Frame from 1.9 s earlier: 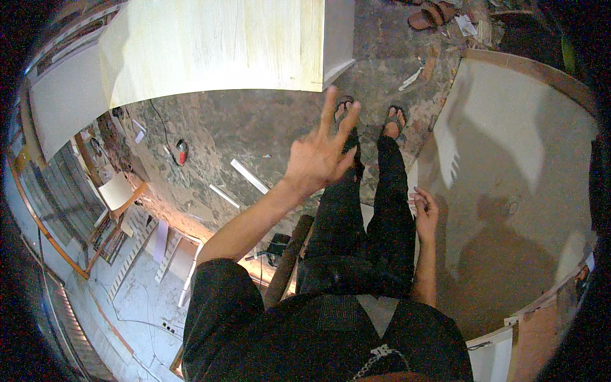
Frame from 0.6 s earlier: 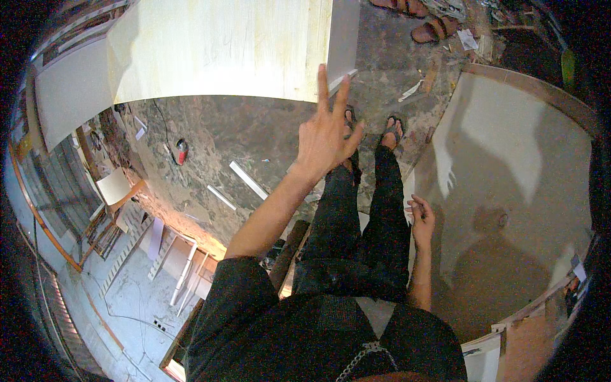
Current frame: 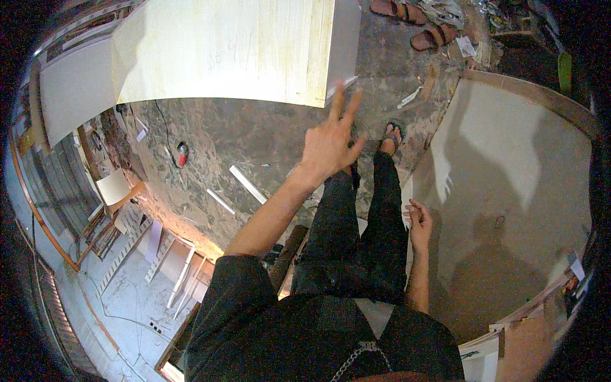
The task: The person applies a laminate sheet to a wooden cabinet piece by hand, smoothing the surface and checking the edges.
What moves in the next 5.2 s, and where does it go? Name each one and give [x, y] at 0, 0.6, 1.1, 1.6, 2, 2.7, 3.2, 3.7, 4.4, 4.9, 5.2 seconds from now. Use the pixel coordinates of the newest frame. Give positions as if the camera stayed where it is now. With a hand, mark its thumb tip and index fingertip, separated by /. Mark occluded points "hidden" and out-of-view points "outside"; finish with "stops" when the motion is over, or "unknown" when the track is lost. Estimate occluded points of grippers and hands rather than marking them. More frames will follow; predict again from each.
left hand: [362, 135]/[355, 89] [369, 128]/[359, 79] [375, 121]/[359, 67] [378, 111]/[356, 58] [378, 101]/[353, 48] [385, 107]/[362, 55] [380, 80]/[355, 25] [389, 66]/[367, 18] [401, 6]/outside outside outside
right hand: [413, 208]/[412, 201] [413, 208]/[411, 201] [415, 207]/[415, 200] [417, 203]/[415, 195] [418, 201]/[417, 193] [420, 201]/[419, 192] [418, 199]/[416, 191] [424, 192]/[421, 185] [411, 158]/[410, 152] [414, 147]/[412, 143] [413, 148]/[412, 142]

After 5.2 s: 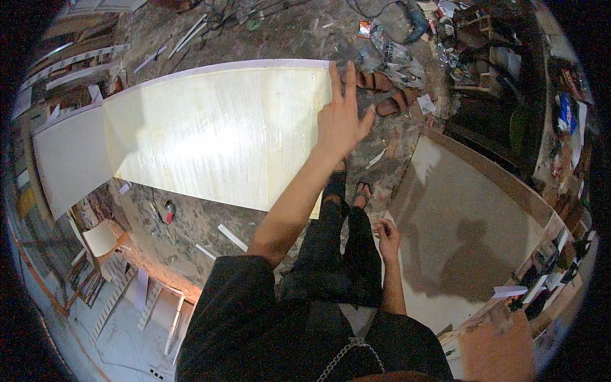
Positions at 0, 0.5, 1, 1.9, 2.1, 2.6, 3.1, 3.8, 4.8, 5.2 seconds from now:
left hand: [372, 111]/[346, 66] [368, 106]/[346, 61] [377, 240]/[365, 231] [169, 350]/[161, 342] [158, 351]/[145, 336] [144, 350]/[139, 337] [119, 324]/[114, 311] [111, 259]/[114, 254] [70, 194]/[69, 196] [56, 170]/[54, 171]
right hand: [380, 224]/[378, 219] [381, 222]/[379, 217] [397, 218]/[394, 210] [172, 360]/[159, 338] [151, 345]/[134, 334] [153, 338]/[137, 331] [100, 300]/[106, 300] [81, 244]/[83, 241] [62, 173]/[62, 171] [61, 159]/[62, 157]

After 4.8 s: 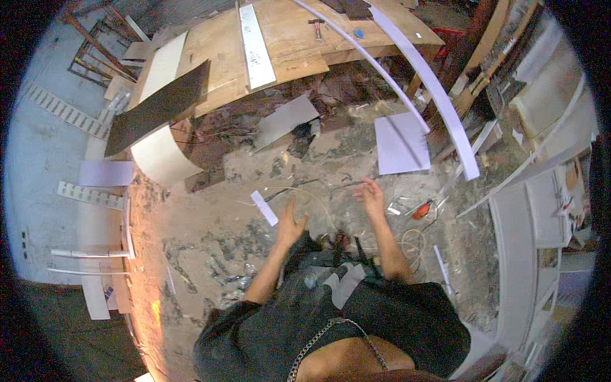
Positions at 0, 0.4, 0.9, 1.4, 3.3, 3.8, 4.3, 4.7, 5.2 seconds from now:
left hand: [305, 217]/[292, 198] [335, 90]/[327, 72] [343, 57]/[342, 44] [339, 57]/[342, 46] [314, 12]/[342, 13] [323, 18]/[342, 24] [328, 11]/[346, 17] outside/[343, 2] outside/[339, 1]
right hand: [362, 188]/[362, 180] [369, 136]/[369, 133] [367, 83]/[366, 85] [359, 80]/[358, 82] [354, 9]/[351, 9] [334, 7]/[343, 0] [342, 2]/[350, 0] outside outside

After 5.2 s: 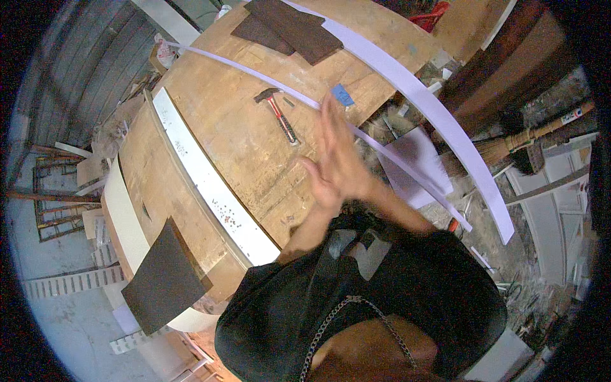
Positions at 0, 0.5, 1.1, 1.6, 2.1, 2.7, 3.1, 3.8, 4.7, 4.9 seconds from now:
left hand: [299, 156]/[324, 119] [275, 132]/[312, 96] [255, 140]/[300, 99] [291, 158]/[310, 111] [302, 186]/[290, 121] [322, 195]/[271, 137] [332, 193]/[315, 136] [359, 204]/[324, 141] unknown
right hand: [322, 151]/[326, 104] [309, 192]/[310, 138] [386, 112]/[327, 87] [342, 128]/[326, 98] [331, 145]/[333, 129] [340, 133]/[327, 126] [346, 138]/[339, 131] [366, 137]/[353, 125] [407, 149]/[396, 131] [413, 158]/[410, 131]

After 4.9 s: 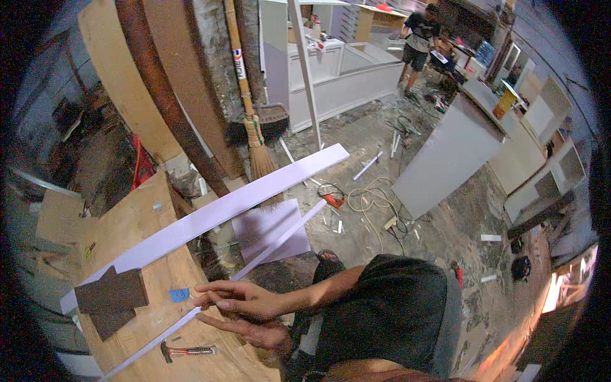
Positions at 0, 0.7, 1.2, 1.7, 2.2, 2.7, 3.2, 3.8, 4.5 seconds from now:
right hand: [219, 301]/[199, 291] [302, 215]/[288, 218] [383, 175]/[377, 181] [405, 169]/[395, 160] [412, 172]/[406, 181] [409, 174]/[398, 169] [408, 175]/[403, 187] [414, 172]/[411, 178] [437, 193]/[433, 203]

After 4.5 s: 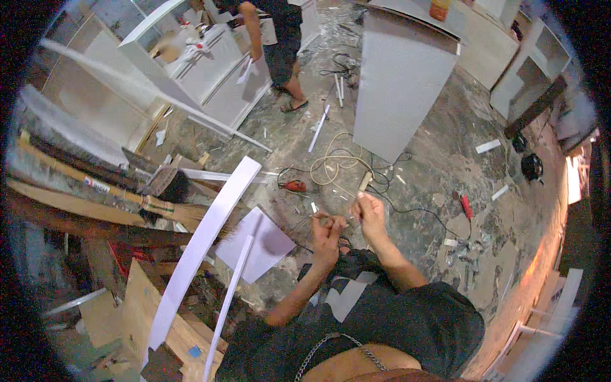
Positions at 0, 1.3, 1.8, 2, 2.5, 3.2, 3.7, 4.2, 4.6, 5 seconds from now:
left hand: [338, 222]/[327, 214] [444, 205]/[450, 189] [488, 185]/[491, 199] [500, 156]/[499, 175] [495, 79]/[492, 77] [477, 61]/[470, 57] [470, 51]/[465, 53] [471, 62]/[465, 60] [474, 66]/[466, 65] [473, 52]/[468, 55]
right hand: [359, 195]/[357, 210] [438, 219]/[426, 215] [486, 202]/[490, 197] [485, 208]/[485, 211] [472, 195]/[472, 199] [484, 107]/[483, 109] [485, 136]/[485, 138] [471, 65]/[467, 63] [477, 68]/[476, 66] [469, 52]/[469, 56]

